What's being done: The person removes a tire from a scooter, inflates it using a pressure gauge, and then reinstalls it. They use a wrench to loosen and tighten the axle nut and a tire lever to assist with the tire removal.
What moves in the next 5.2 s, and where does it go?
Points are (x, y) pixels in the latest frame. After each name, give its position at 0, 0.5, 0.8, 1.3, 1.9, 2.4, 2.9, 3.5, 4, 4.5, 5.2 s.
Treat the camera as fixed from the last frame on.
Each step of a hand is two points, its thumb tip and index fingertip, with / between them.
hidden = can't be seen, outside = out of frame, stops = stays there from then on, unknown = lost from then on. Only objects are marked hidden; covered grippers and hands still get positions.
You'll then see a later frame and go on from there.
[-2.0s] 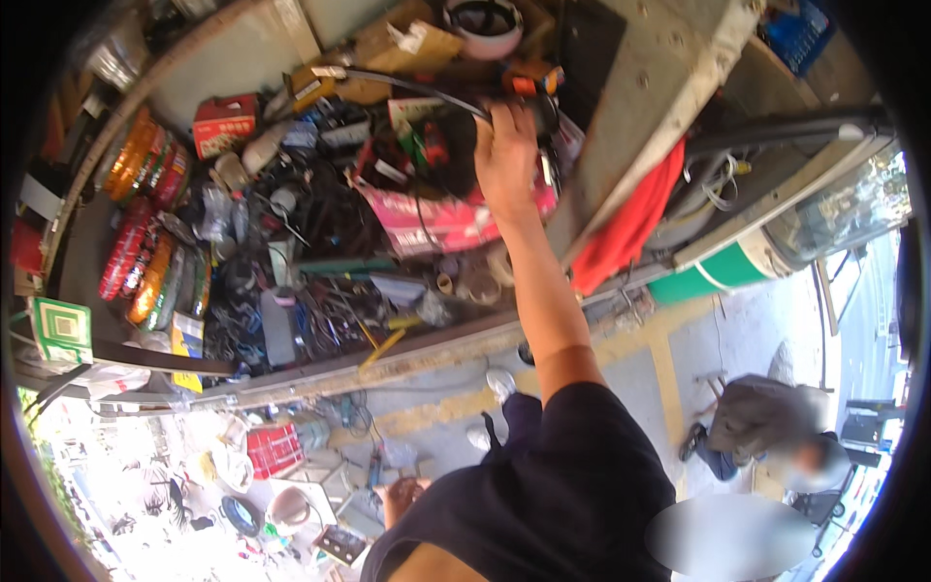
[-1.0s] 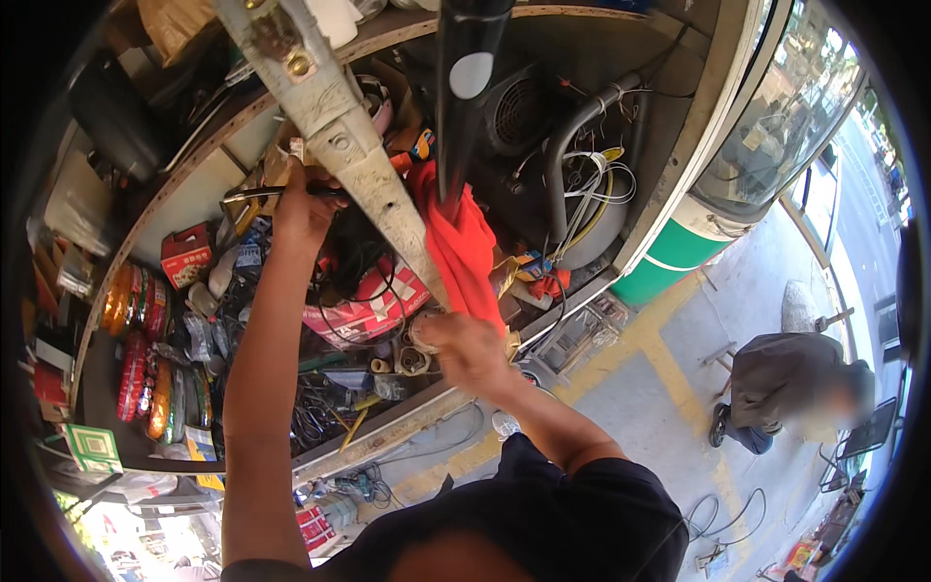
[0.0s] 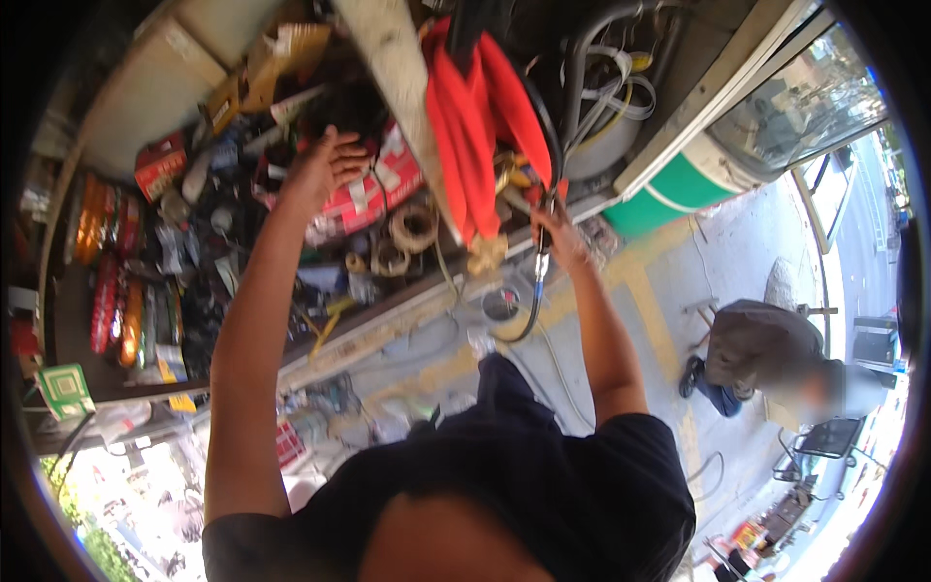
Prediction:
tire inflator with pressure gauge and hose: (547, 207) (651, 288) (628, 274) (473, 349) (423, 575) outside outside outside outside (446, 580) (449, 581)
left hand: (333, 128)/(358, 139) (356, 413)/(368, 411) (433, 446)/(442, 446) (519, 510)/(524, 504) (544, 579)/(543, 573) (643, 547)/(645, 543) (670, 550)/(673, 544) outside/(606, 580) outside outside (502, 576)/(514, 578)
right hand: (537, 211)/(539, 196) (635, 297)/(628, 276) (608, 293)/(594, 264) (474, 372)/(455, 355) (443, 561)/(416, 547) outside outside outside outside (448, 570)/(438, 570) (449, 570)/(439, 570)

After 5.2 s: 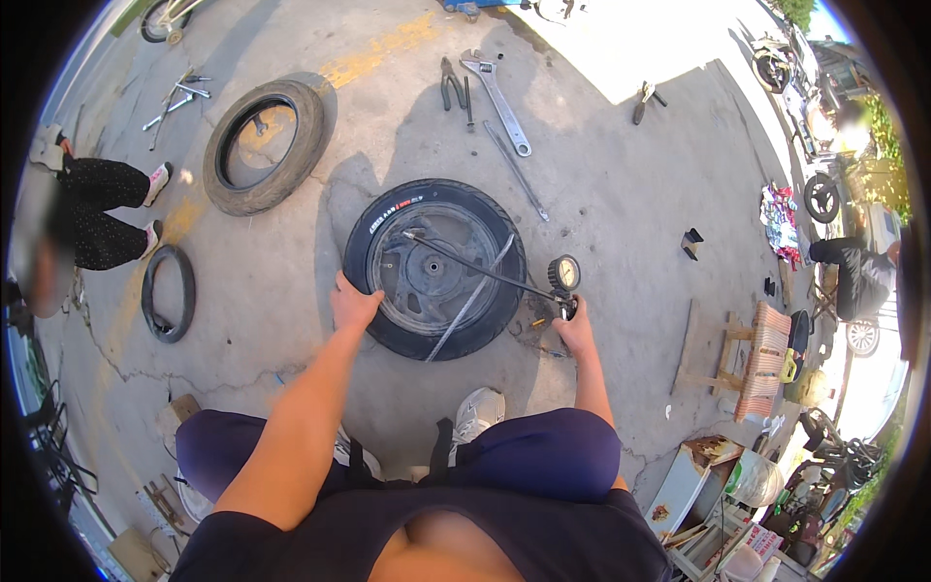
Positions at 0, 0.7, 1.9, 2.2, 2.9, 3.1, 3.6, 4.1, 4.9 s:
tire inflator with pressure gauge and hose: (564, 287) (578, 283) (541, 294) (541, 294) (541, 294) (541, 294) (529, 293) (545, 281) (546, 279)
scooter wheel with black tire and gray rim: (433, 268) (451, 283) stops
left hand: (383, 294)/(337, 270) (379, 294)/(358, 271) (413, 300)/(420, 287) (412, 299)/(417, 274) (416, 295)/(415, 272) (420, 296)/(419, 285) (413, 295)/(415, 288) (412, 296)/(415, 281) (420, 294)/(419, 281)
right hand: (557, 319)/(578, 294) (565, 298)/(577, 293) (443, 288)/(450, 273) (435, 291)/(446, 283) (432, 295)/(444, 291) (436, 291)/(448, 287) (445, 280)/(461, 276) (431, 296)/(444, 292) (423, 298)/(424, 295)

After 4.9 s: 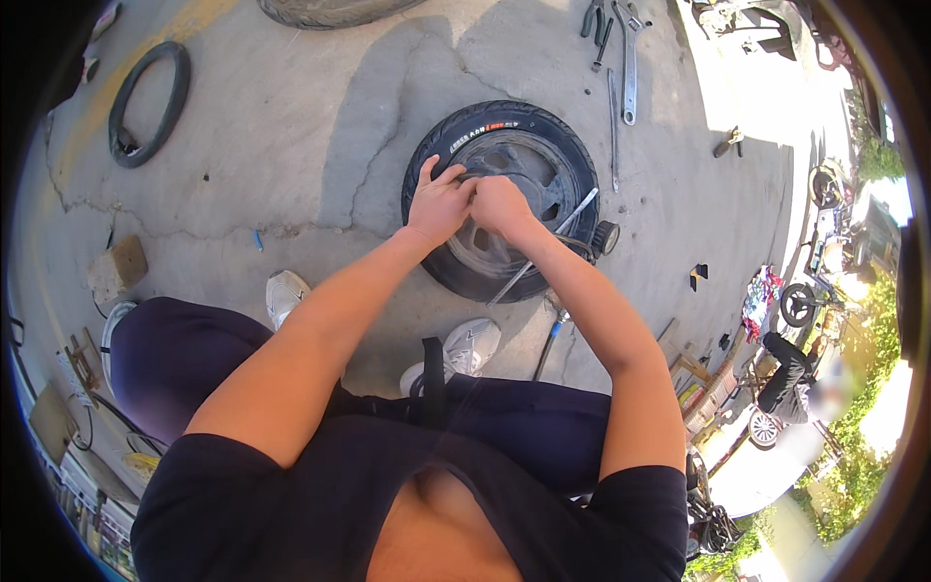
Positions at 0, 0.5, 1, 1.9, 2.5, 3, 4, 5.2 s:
right hand: (476, 207)/(476, 202) (485, 186)/(496, 168) (563, 272)/(571, 279) (572, 271)/(581, 275) (570, 270)/(576, 275) (570, 270)/(577, 276) (574, 271)/(582, 276) (577, 269)/(584, 273)

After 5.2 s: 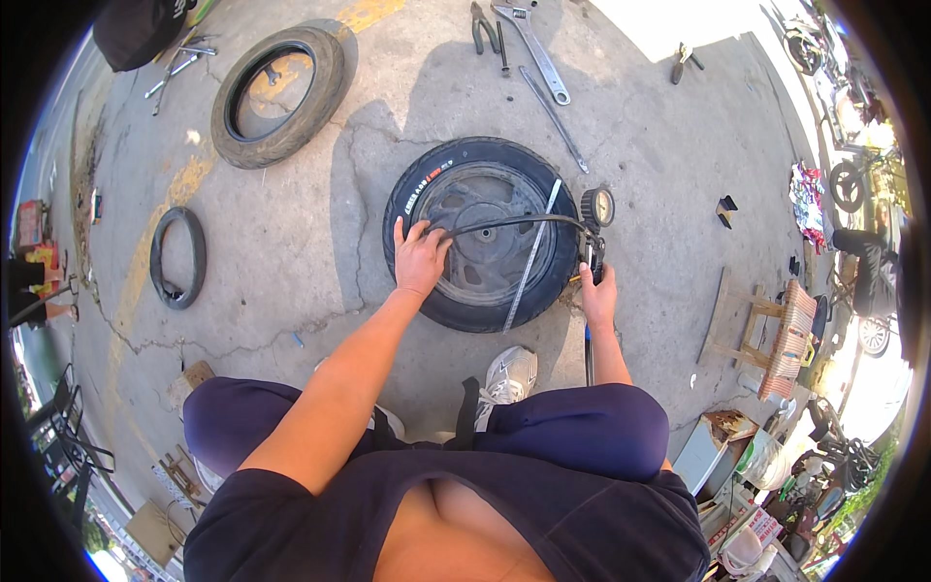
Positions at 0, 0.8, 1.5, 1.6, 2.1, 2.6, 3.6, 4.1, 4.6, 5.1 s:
tire inflator with pressure gauge and hose: (596, 223) (603, 214) (586, 242) (587, 236) (592, 213) (587, 222) (640, 219) (629, 224) stops
worn dusty scooter tire: (278, 96) (278, 96) (278, 96) (278, 96) (278, 96) (278, 96) (278, 96) (278, 99) (225, 124) (212, 260)
left hand: (449, 240)/(442, 232) (470, 239)/(457, 231) (484, 229)/(483, 230) (487, 227)/(486, 226) (473, 234)/(476, 233) (460, 236)/(464, 236) (360, 165)/(345, 156) (313, 157)/(297, 119) (236, 188)/(223, 147) (249, 302)/(229, 282)
right hand: (583, 263)/(598, 264) (600, 256)/(605, 261) (464, 208)/(472, 209) (474, 211)/(484, 223) (487, 228)/(499, 228) (473, 237)/(479, 236) (593, 130)/(590, 118) (532, 195)/(523, 157) (536, 190)/(536, 164) (409, 164)/(420, 154)

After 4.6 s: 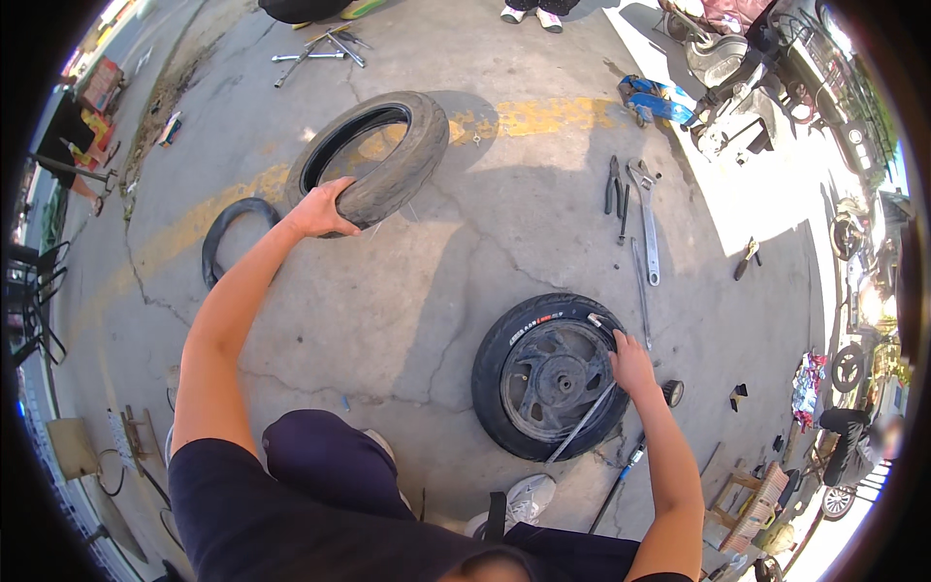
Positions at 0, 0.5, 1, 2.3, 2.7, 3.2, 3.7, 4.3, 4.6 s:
worn dusty scooter tire: (367, 160) (282, 277) stops
small metal valve core tool: hidden (479, 139) (479, 139) hidden (476, 224) (477, 223) (482, 224) (538, 294) (567, 330)
left hand: (355, 235)/(354, 182) (307, 340)/(292, 310) (423, 174)/(415, 168) (481, 189)/(481, 184) (463, 219)/(468, 218) (469, 227)/(465, 221) (472, 229)/(466, 224) (524, 294)/(521, 294) (548, 328)/(543, 326)
right hand: (611, 355)/(618, 333) (522, 295)/(532, 289) (524, 294)/(528, 294) (525, 300)/(529, 303) (523, 296)/(528, 301) (522, 290)/(526, 297) (525, 290)/(528, 296) (536, 280)/(530, 286) (551, 305)/(554, 317)

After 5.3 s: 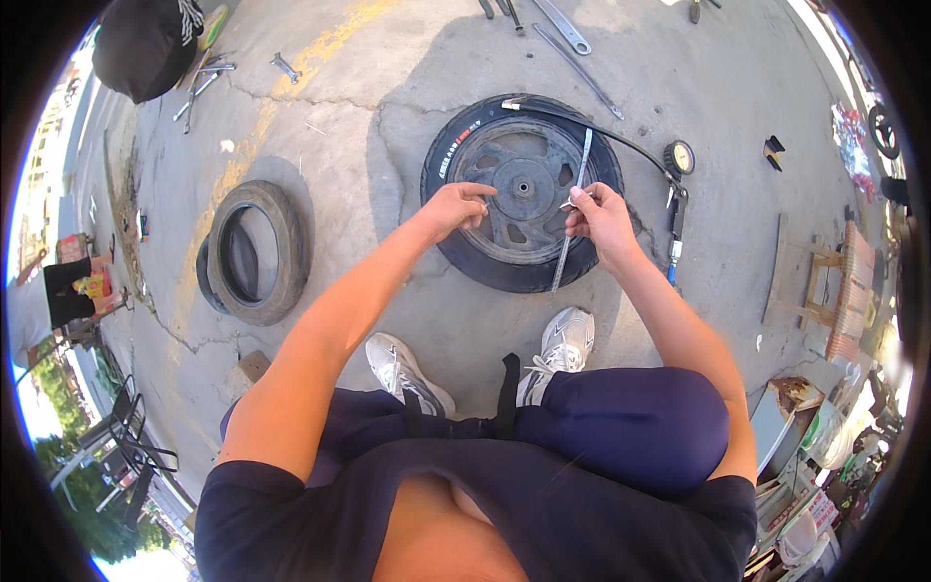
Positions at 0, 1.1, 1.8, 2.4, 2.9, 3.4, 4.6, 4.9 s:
small metal valve core tool: (569, 205) (521, 231) (486, 198) (482, 199) (485, 198) (485, 198) (478, 189) (473, 190)
right hand: (571, 187)/(572, 199) (536, 224)/(523, 230) (492, 200)/(494, 197) (488, 204)/(488, 200) (492, 200)/(492, 198) (491, 200)/(493, 197) (485, 193)/(493, 188) (487, 201)/(482, 191)

